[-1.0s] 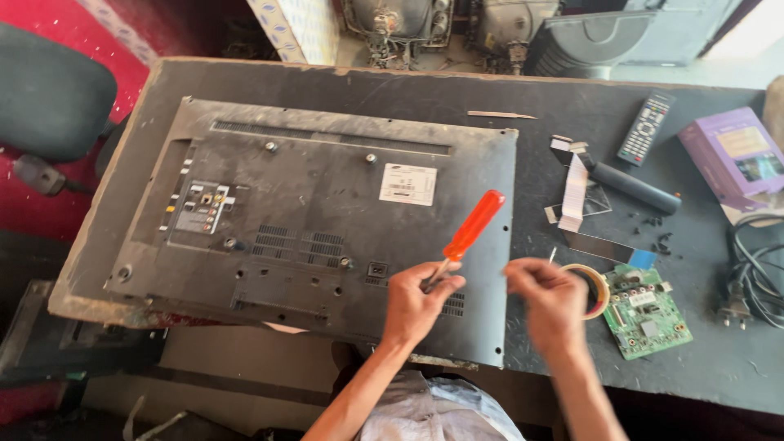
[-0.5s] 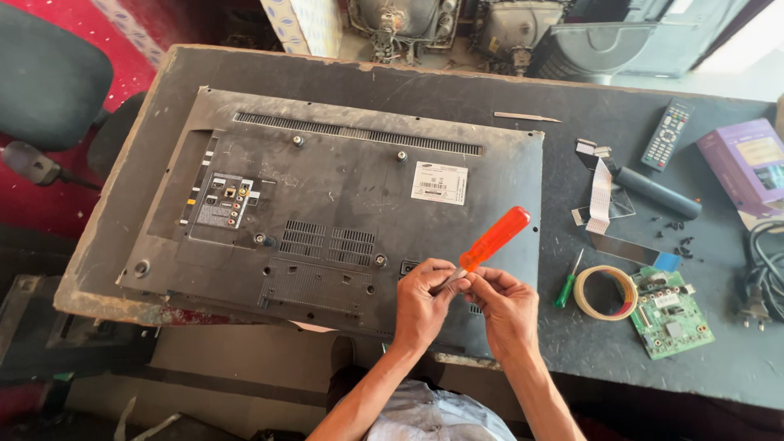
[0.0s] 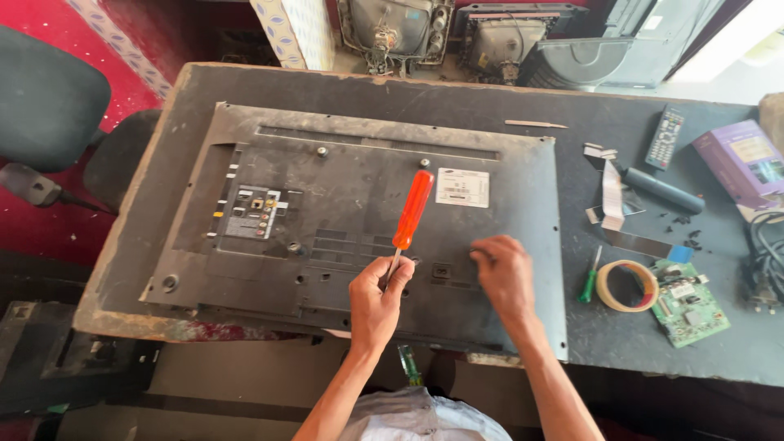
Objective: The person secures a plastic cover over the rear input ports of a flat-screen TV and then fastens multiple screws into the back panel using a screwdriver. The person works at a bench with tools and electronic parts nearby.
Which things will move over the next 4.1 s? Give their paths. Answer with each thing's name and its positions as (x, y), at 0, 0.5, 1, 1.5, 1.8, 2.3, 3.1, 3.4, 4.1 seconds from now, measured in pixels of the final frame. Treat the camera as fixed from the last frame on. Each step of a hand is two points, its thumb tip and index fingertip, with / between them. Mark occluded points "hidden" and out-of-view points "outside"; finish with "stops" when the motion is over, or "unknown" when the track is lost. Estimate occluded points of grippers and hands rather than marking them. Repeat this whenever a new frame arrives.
orange-handled screwdriver: (407, 230) (462, 319) (486, 332) (472, 324) (460, 334) (475, 329) (465, 288) (457, 284) (453, 278)
small black screw: hidden hidden (384, 311) (379, 305) (384, 307) (403, 310) hidden hidden hidden
left hand: (411, 263)/(408, 267) (430, 349)/(427, 346) (371, 308)/(380, 306) (366, 304)/(375, 302) (371, 302)/(380, 301) (390, 304)/(399, 308) (390, 303)/(416, 277) (390, 311)/(419, 283) (390, 311)/(419, 283)
right hand: (475, 250)/(475, 241) (460, 320)/(514, 269) (491, 340)/(577, 338) (476, 328)/(563, 325) (468, 336)/(536, 341) (484, 333)/(558, 332) (456, 297)/(502, 271) (449, 291)/(491, 264) (438, 284)/(484, 255)

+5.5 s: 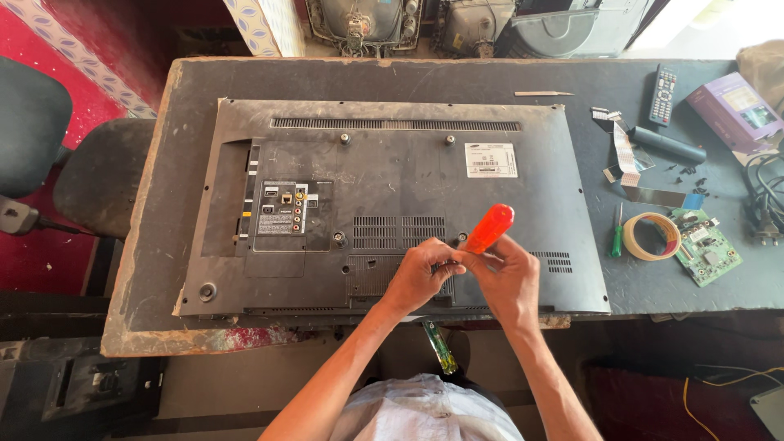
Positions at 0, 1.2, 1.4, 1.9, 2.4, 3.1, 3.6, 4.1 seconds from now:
right hand: (462, 254)/(467, 241) (482, 241)/(509, 194) (481, 241)/(510, 195) (480, 244)/(518, 194) (478, 245)/(519, 191) (478, 241)/(514, 194) (485, 246)/(502, 202) (482, 240)/(507, 203)

